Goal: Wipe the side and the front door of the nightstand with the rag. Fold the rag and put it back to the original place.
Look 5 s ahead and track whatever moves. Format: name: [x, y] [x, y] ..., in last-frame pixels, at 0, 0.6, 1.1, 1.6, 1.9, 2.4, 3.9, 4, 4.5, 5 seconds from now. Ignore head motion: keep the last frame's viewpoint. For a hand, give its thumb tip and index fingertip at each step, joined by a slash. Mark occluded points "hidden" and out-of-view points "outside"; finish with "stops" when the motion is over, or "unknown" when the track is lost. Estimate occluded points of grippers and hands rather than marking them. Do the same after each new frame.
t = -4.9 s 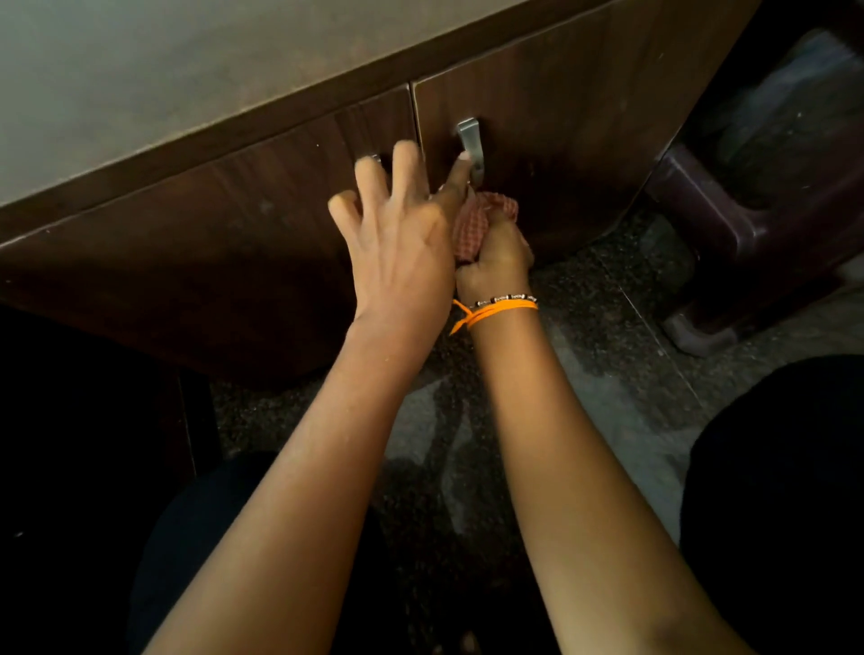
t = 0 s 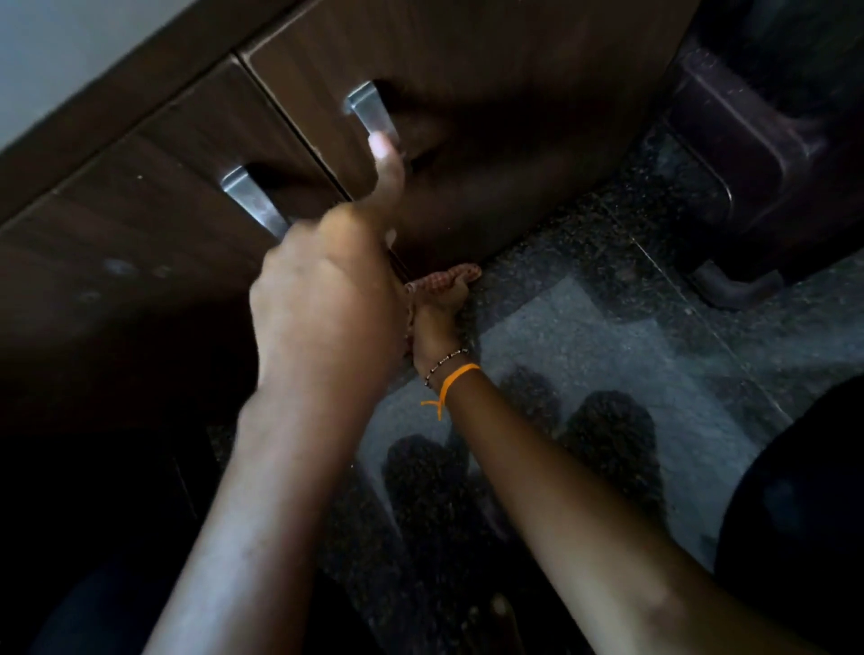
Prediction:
red checkered rag: [435, 286] [408, 253] [458, 225] [534, 159] [520, 219] outside [488, 243] [490, 247] [523, 134] outside
left hand: [368, 235]/[401, 127] [352, 307]/[362, 199] [313, 330]/[359, 236] [384, 210]/[386, 124] [497, 218]/[394, 141] [387, 243]/[373, 153] [410, 205]/[381, 71] [410, 216]/[383, 83] [364, 188]/[502, 214] outside
right hand: [408, 285]/[448, 264] [402, 265]/[410, 248] [470, 206]/[486, 184] [531, 142]/[570, 125] [540, 179]/[522, 178] outside [473, 249]/[488, 217] [481, 235]/[501, 205] [596, 89]/[527, 41] outside

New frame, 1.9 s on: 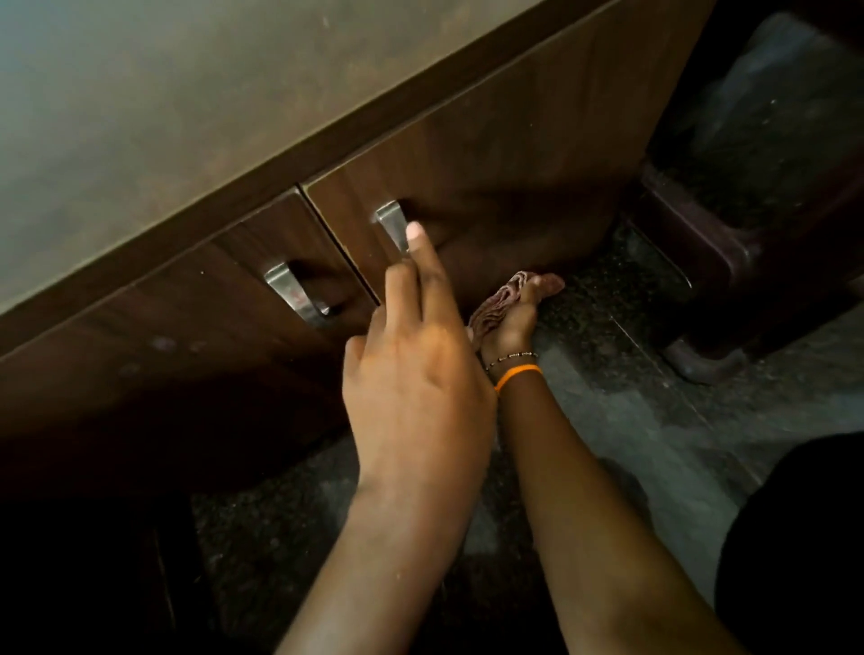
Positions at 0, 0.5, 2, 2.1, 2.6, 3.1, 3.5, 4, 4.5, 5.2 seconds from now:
red checkered rag: [510, 297] [635, 73] [482, 318] [484, 323] [519, 251] [589, 165] [662, 27] hidden hidden hidden
left hand: [498, 312]/[411, 243] [399, 324]/[390, 249] [425, 297]/[405, 192] [421, 302]/[405, 200] [387, 283]/[500, 305] [546, 141]/[581, 99] outside unknown
right hand: [527, 265]/[511, 262] [581, 100]/[637, 61] [469, 323]/[483, 295] [477, 313]/[494, 286] [574, 225]/[521, 187] [648, 132]/[621, 60] outside unknown

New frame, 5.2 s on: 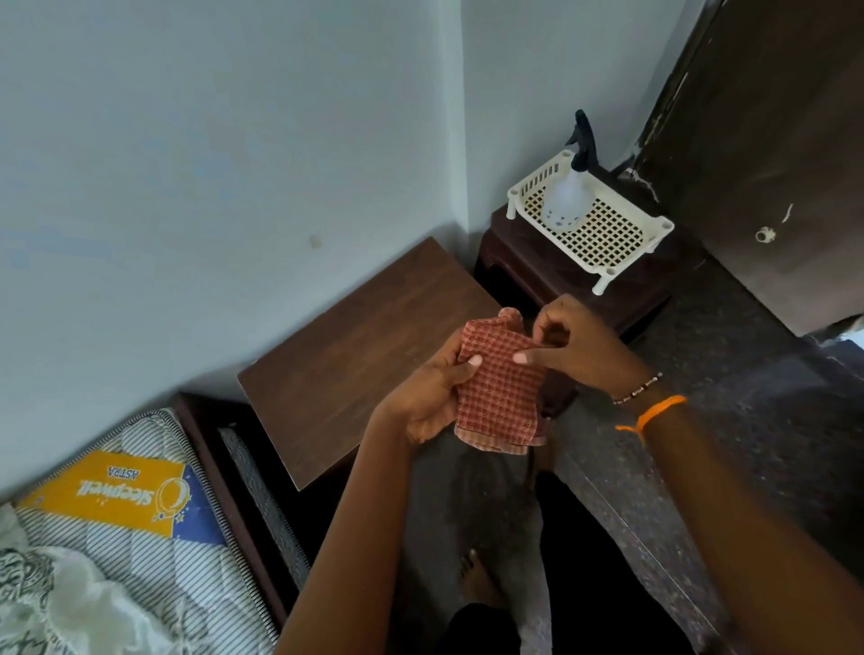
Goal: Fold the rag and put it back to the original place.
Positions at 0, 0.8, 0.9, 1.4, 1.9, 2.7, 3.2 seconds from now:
red checkered rag: [499, 384] [543, 206] [545, 203] [530, 209] [540, 247] [585, 240] [604, 221]
left hand: [482, 361]/[499, 330] [525, 203]/[533, 194] [521, 199]/[533, 191] [493, 195]/[517, 196] [520, 235]/[530, 230] [569, 250]/[525, 235] [595, 238]/[593, 232]
right hand: [515, 360]/[534, 343] [573, 203]/[571, 183] [568, 177]/[563, 163] [568, 169]/[527, 193] [556, 236]/[542, 236] [605, 212]/[601, 215] [629, 219]/[618, 211]

